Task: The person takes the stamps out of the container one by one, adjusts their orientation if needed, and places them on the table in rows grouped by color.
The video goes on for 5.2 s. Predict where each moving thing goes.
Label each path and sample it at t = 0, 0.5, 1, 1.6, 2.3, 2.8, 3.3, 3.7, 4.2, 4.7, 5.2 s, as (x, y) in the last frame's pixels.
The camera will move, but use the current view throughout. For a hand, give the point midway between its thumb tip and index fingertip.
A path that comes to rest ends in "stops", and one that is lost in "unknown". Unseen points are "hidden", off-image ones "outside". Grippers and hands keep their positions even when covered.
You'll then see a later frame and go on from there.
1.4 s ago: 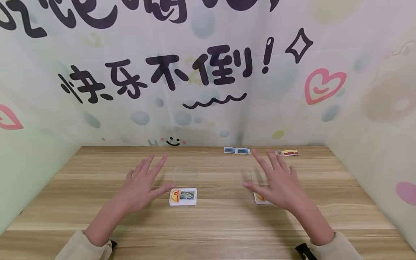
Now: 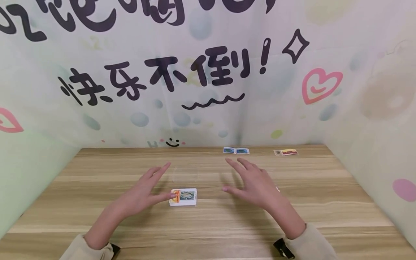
left hand: (172, 178) (174, 183) (176, 191) (174, 193) (173, 194) (173, 195) stops
right hand: (225, 173) (219, 174) (210, 176) (204, 178) (198, 182) (195, 186) (195, 189) (192, 189) (192, 189) (192, 192) (192, 194)

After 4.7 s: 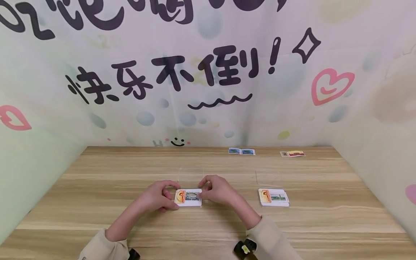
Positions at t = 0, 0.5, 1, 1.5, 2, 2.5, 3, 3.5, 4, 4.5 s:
dark green postage stamp: (192, 196) (193, 196) (193, 196) (194, 194) (195, 193) (196, 192) (198, 191) (199, 190) (200, 187) (201, 184)
right hand: (198, 192) (198, 195) (198, 194) (199, 193) (200, 193) (200, 192) (201, 192) (202, 189) (204, 185) (207, 182)

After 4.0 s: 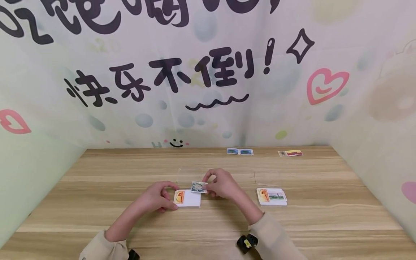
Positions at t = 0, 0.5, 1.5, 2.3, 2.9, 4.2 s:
dark green postage stamp: (199, 187) (200, 184) (205, 177) (209, 173) (213, 170) (217, 165)
right hand: (203, 185) (205, 182) (210, 175) (214, 171) (219, 168) (223, 164)

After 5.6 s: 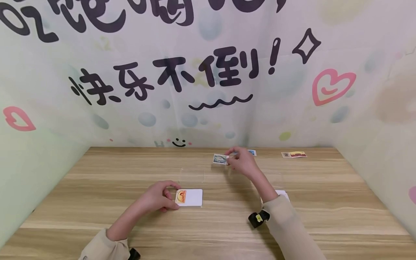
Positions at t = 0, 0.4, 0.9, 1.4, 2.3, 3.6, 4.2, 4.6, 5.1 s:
dark green postage stamp: (220, 159) (220, 158) (221, 157) (222, 156) (222, 156) (224, 153) stops

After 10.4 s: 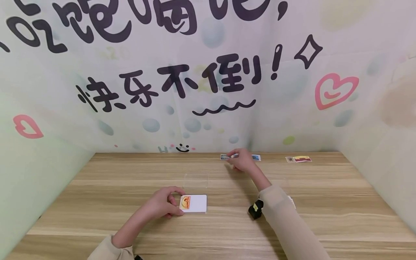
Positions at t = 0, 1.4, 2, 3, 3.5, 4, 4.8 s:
right hand: (226, 158) (220, 159) (217, 159) (209, 165) (204, 169) (202, 172) (197, 180)

